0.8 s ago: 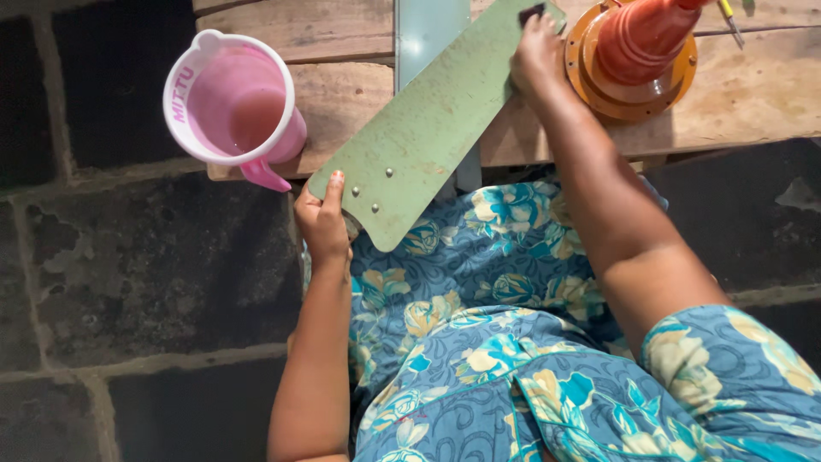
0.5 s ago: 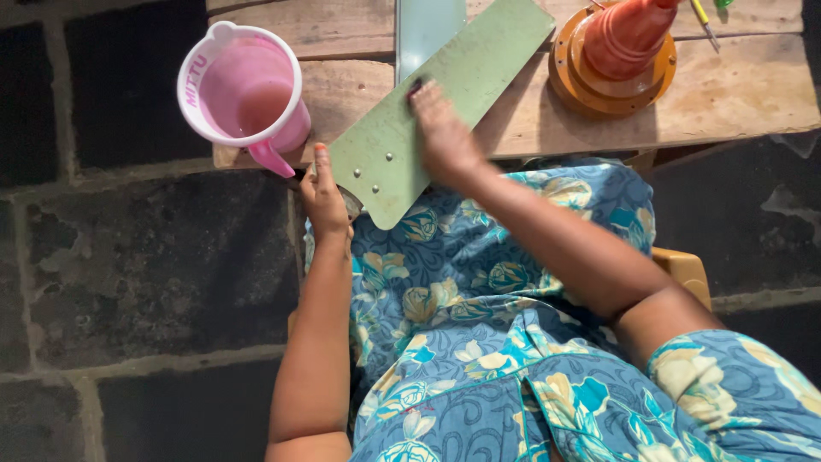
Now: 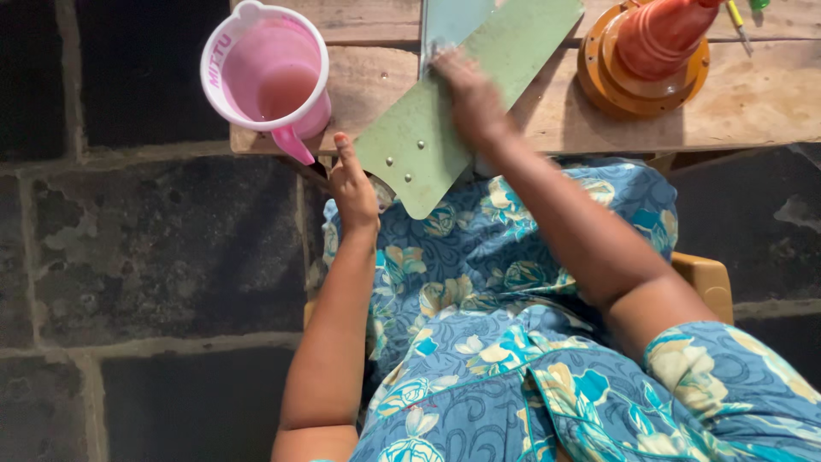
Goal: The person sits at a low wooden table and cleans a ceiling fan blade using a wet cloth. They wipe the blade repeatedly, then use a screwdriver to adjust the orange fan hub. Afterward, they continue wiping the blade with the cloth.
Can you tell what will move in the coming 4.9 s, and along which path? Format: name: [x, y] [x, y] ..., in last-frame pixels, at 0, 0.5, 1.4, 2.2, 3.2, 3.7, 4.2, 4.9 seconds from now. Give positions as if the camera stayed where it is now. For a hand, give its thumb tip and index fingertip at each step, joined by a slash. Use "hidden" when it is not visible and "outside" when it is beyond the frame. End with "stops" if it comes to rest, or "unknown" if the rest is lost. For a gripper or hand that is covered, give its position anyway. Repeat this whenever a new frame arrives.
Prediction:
pale green fan blade: [470, 98] [457, 99] [455, 94] [465, 78] [439, 88] [438, 84] [452, 86] [456, 91]
small dark cloth: [443, 56] [452, 66] [413, 194] [497, 156] [368, 165] [406, 171] [393, 137] [370, 132]
left hand: [339, 139]/[369, 160] [335, 132]/[362, 166] [334, 136]/[377, 130] [431, 184]/[365, 127] [340, 159]/[376, 139] [342, 153]/[380, 133] [346, 153]/[387, 132] [353, 150]/[375, 132]
right hand: [462, 84]/[435, 57] [466, 90]/[450, 69] [410, 203]/[406, 190] [487, 129]/[479, 102] [397, 203]/[378, 188] [403, 185]/[396, 165] [395, 156]/[384, 145] [383, 135]/[369, 126]

